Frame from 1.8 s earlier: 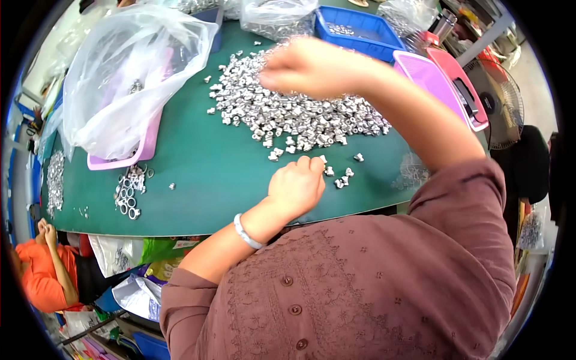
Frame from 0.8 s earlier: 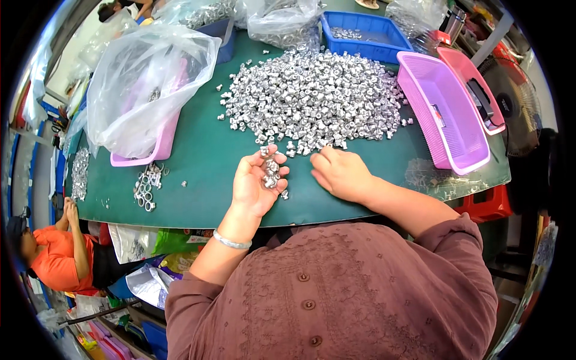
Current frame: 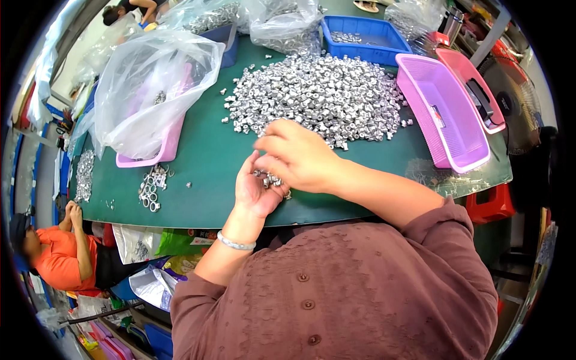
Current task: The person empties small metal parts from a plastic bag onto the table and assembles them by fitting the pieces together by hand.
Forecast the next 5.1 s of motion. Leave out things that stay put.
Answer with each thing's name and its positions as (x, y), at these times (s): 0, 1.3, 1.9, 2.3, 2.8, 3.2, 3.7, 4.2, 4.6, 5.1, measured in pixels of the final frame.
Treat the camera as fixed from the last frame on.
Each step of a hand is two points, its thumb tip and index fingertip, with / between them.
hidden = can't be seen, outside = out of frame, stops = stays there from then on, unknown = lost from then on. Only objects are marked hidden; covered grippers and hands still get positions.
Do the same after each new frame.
left hand: (246, 148)/(268, 143) (140, 75)/(142, 77) (279, 167)/(284, 142) (308, 194)/(314, 178) (314, 192)/(320, 179) (326, 190)/(330, 175) (324, 193)/(326, 174) (318, 197)/(318, 182) (330, 193)/(336, 176) (332, 191)/(333, 179)
right hand: (260, 167)/(259, 147) (310, 159)/(301, 141) (344, 181)/(334, 171) (365, 176)/(361, 167) (376, 177)/(375, 170) (369, 188)/(365, 179) (359, 188)/(355, 170) (347, 200)/(346, 181) (348, 204)/(348, 190) (345, 205)/(342, 185)

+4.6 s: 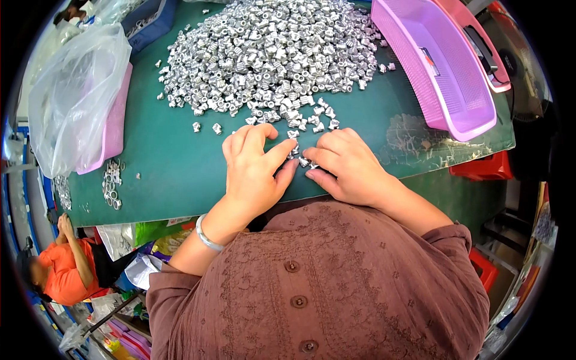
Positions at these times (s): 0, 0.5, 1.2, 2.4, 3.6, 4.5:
small silver metal fitting: hidden (289, 153) (277, 146) hidden hidden hidden
left hand: (289, 163)/(292, 143) (291, 160)/(289, 146) (273, 148)/(277, 133) (263, 158)/(258, 153) (281, 177)/(279, 158) (285, 142)/(293, 124)
right hand: (311, 176)/(309, 158) (308, 176)/(301, 153) (308, 174)/(306, 157) (301, 160)/(297, 146) (299, 167)/(293, 149) (322, 144)/(314, 136)

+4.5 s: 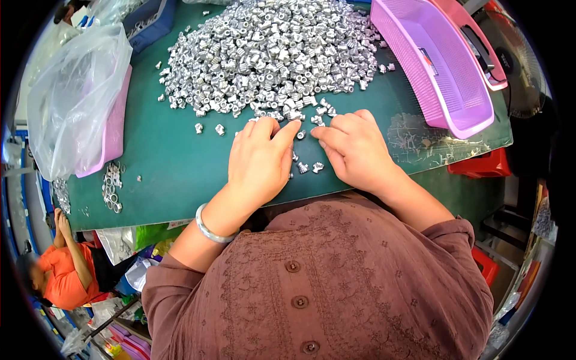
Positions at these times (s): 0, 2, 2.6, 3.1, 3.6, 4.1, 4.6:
small silver metal fitting: hidden (330, 114) (338, 114) (325, 121) (319, 121) (311, 120) (309, 125)
left hand: (287, 143)/(295, 125) (315, 158)/(313, 143) (323, 136)/(321, 118) (316, 121)/(325, 121) (310, 123)/(318, 120) (302, 118)/(313, 118) (300, 119)/(311, 126)
right hand: (324, 144)/(316, 136) (349, 120)/(336, 110) (341, 123)/(342, 109) (326, 132)/(330, 114) (320, 130)/(325, 116) (319, 130)/(314, 110) (317, 134)/(310, 118)

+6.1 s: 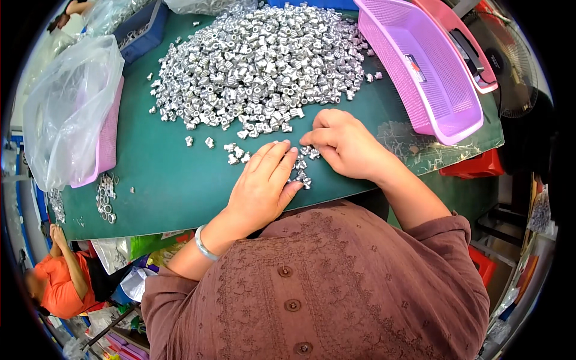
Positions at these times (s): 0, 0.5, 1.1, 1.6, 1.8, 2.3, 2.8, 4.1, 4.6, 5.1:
left hand: (295, 184)/(296, 150) (295, 177)/(290, 143) (295, 175)/(294, 150) (291, 173)/(293, 151) (288, 172)/(289, 149) (269, 139)/(271, 122) (274, 136)/(277, 126) (262, 161)/(269, 151) (259, 150)/(263, 138) (261, 152)/(265, 143)
right hand: (316, 142)/(304, 133) (311, 137)/(297, 130) (306, 134)/(299, 121) (312, 131)/(299, 121) (305, 140)/(297, 130) (305, 125)/(307, 119) (303, 130)/(302, 124) (297, 148)/(281, 144) (276, 132)/(272, 126) (283, 131)/(282, 125)

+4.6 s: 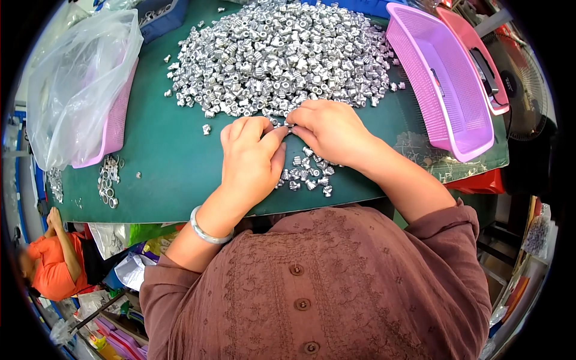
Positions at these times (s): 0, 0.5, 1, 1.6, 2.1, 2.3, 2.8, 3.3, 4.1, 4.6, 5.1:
left hand: (278, 145)/(284, 134) (280, 148)/(286, 139) (273, 155)/(279, 147) (244, 163)/(247, 150) (256, 161)/(249, 147) (256, 160)/(251, 147) (253, 157)/(250, 139) (229, 145)/(222, 129) (260, 159)/(267, 146) (266, 152)/(269, 145) (215, 134)/(205, 123)
right hand: (297, 129)/(294, 123) (305, 129)/(304, 122) (307, 137)/(297, 127) (299, 153)/(301, 148) (280, 157)/(283, 148) (280, 158)/(277, 148) (284, 155)/(276, 145) (285, 142)/(273, 132) (299, 143)/(287, 135) (292, 142)/(281, 129) (269, 130)/(260, 120)

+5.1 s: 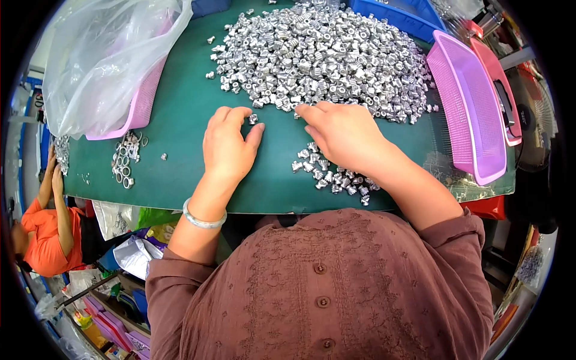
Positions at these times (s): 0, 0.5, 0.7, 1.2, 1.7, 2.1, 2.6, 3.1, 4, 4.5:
small silver metal fitting: (253, 119) (277, 135) (279, 139) (285, 150) (285, 150) hidden hidden hidden hidden hidden
left hand: (254, 125)/(245, 112) (276, 138)/(278, 124) (287, 143)/(290, 128) (279, 129)/(286, 118) (277, 124)/(283, 115) (295, 131)/(297, 115) (300, 124)/(300, 108) (295, 128)/(295, 118) (317, 131)/(318, 112) (316, 139)/(318, 126)
right hand: (314, 130)/(305, 119) (312, 132)/(306, 120) (315, 143)/(304, 132) (316, 135)/(305, 128) (320, 139)/(307, 128) (323, 139)/(315, 128) (331, 138)/(324, 119) (328, 139)/(319, 117) (348, 135)/(338, 120) (351, 141)/(341, 132)

